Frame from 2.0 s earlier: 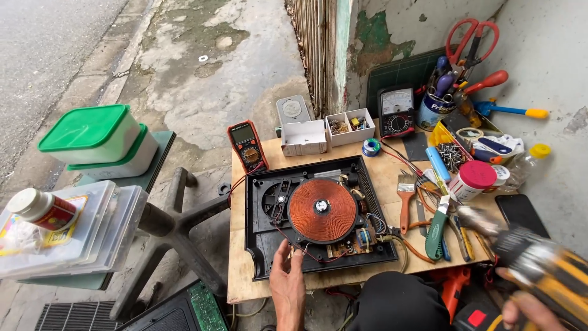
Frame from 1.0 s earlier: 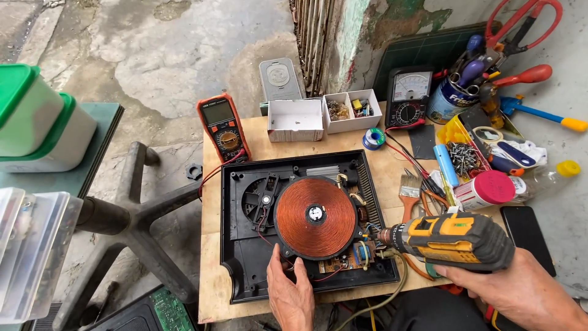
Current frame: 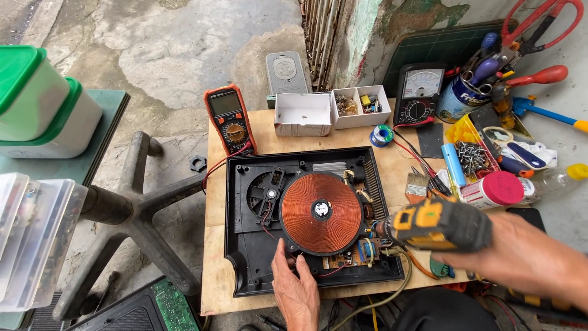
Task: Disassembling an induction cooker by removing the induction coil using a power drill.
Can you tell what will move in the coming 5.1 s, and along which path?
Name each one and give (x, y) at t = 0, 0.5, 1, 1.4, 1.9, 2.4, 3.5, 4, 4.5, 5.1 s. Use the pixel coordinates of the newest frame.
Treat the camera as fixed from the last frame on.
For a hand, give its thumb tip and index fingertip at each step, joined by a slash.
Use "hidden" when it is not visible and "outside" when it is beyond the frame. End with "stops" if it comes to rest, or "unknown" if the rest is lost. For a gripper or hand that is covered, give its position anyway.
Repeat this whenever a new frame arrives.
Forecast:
yellow and black cordless drill: (439, 227) (424, 210) (427, 205) (435, 206) (449, 161) (379, 116) (348, 152) (342, 156) (318, 134) (320, 132)
left hand: (298, 258)/(280, 240) (359, 240)/(353, 218) (366, 235)/(364, 229) (367, 236)/(365, 228) (374, 223)/(364, 227) (284, 95)/(281, 93) (291, 176)/(299, 166) (292, 176)/(300, 167) (299, 174)/(303, 169) (302, 171)/(302, 170)
right hand: (438, 258)/(428, 222) (417, 247)/(402, 236) (424, 242)/(410, 238) (427, 243)/(411, 225) (417, 200)/(415, 194) (358, 147)/(362, 150) (338, 178)/(332, 167) (333, 184)/(333, 172) (317, 166)/(327, 164) (318, 162)/(324, 155)

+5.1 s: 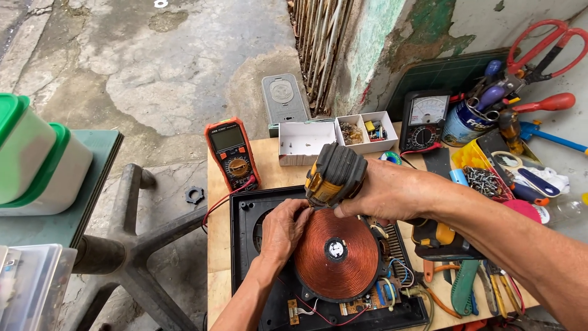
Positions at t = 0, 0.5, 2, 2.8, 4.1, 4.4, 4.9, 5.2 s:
yellow and black cordless drill: (335, 177) (409, 188) (373, 304) (339, 304) outside outside outside (368, 319)
left hand: (311, 209)/(311, 207) (310, 200)/(304, 198) (306, 305)/(301, 304) (306, 305)/(304, 304) (314, 311)/(310, 307) (311, 310)/(305, 302) stops
right hand: (336, 211)/(340, 200) (388, 229)/(396, 248) outside/(349, 311) outside/(342, 312) outside outside outside outside

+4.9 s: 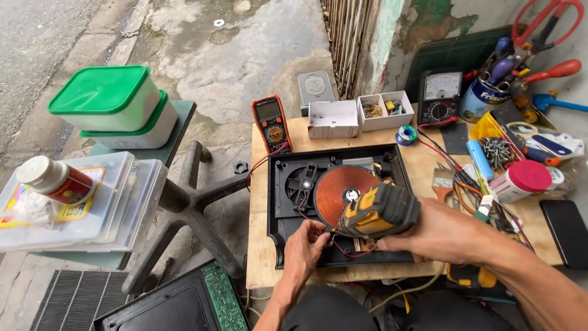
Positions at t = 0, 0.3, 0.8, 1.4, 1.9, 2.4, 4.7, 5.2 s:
yellow and black cordless drill: (381, 211) (362, 207) (363, 207) (335, 205) (329, 204) (327, 202) hidden hidden
left hand: (328, 235)/(323, 231) (326, 235)/(323, 232) (325, 234)/(322, 231) (326, 236)/(321, 231) (326, 235)/(318, 237) (324, 237)/(313, 242) (324, 231)/(323, 227) (327, 230)/(319, 234)
right hand: (377, 247)/(370, 230) (360, 238)/(366, 233) (360, 238)/(360, 227) (345, 236)/(344, 219) (339, 232)/(335, 209) (338, 233)/(336, 212) (554, 254)/(555, 246) (363, 154)/(363, 141)

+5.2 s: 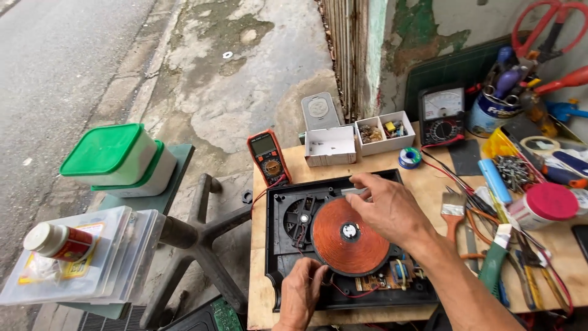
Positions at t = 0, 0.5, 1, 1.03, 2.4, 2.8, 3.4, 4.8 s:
left hand: (326, 267)/(318, 271) (324, 269)/(323, 263) (326, 268)/(325, 261) (327, 268)/(325, 261) (328, 266)/(327, 263) (328, 269)/(326, 261) (329, 266)/(323, 269) (315, 242)/(314, 238)
right hand: (347, 194)/(349, 176) (371, 182)/(373, 165) (384, 177)/(387, 165) (384, 178)/(388, 166) (397, 189)/(397, 183) (398, 193)/(400, 184) (398, 195)/(400, 186) (389, 215)/(391, 207)

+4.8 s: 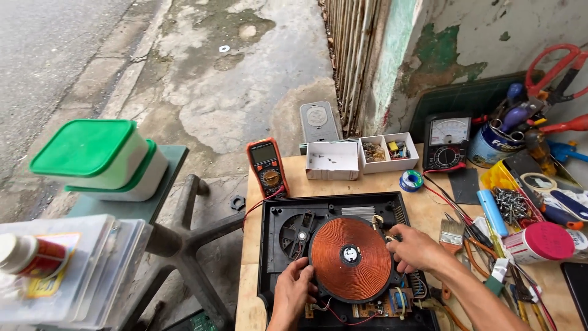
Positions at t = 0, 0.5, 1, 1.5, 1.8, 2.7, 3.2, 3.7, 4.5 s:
round copper induction coil: (350, 257) (353, 259) (388, 243) (405, 239) (402, 238) (393, 237) (390, 236) (392, 235) (422, 217)
left hand: (312, 265)/(309, 260) (326, 260)/(321, 261) (380, 228)/(368, 223) (410, 217)/(391, 216) (369, 292)/(369, 288) (369, 300)/(369, 297) (364, 294)/(367, 297) (366, 294)/(369, 295) outside/(416, 305)
right hand: (391, 243)/(392, 233) (399, 245)/(393, 244) (404, 236)/(389, 227) (411, 258)/(404, 238) (415, 261)/(406, 249) (407, 264)/(411, 260) (403, 266)/(411, 246) (404, 265)/(413, 242) (448, 211)/(447, 210)

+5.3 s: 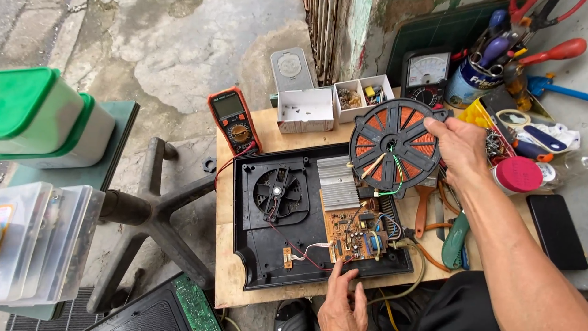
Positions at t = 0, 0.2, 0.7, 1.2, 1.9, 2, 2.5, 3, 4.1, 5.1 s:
left hand: (360, 285)/(358, 271) (361, 290)/(358, 274) (362, 287)/(358, 271) (364, 288)/(359, 269) (345, 262)/(346, 259) (344, 255)/(344, 255) (355, 249)/(343, 254) (354, 250)/(342, 255) (348, 228)/(339, 216) (344, 220)/(343, 215)

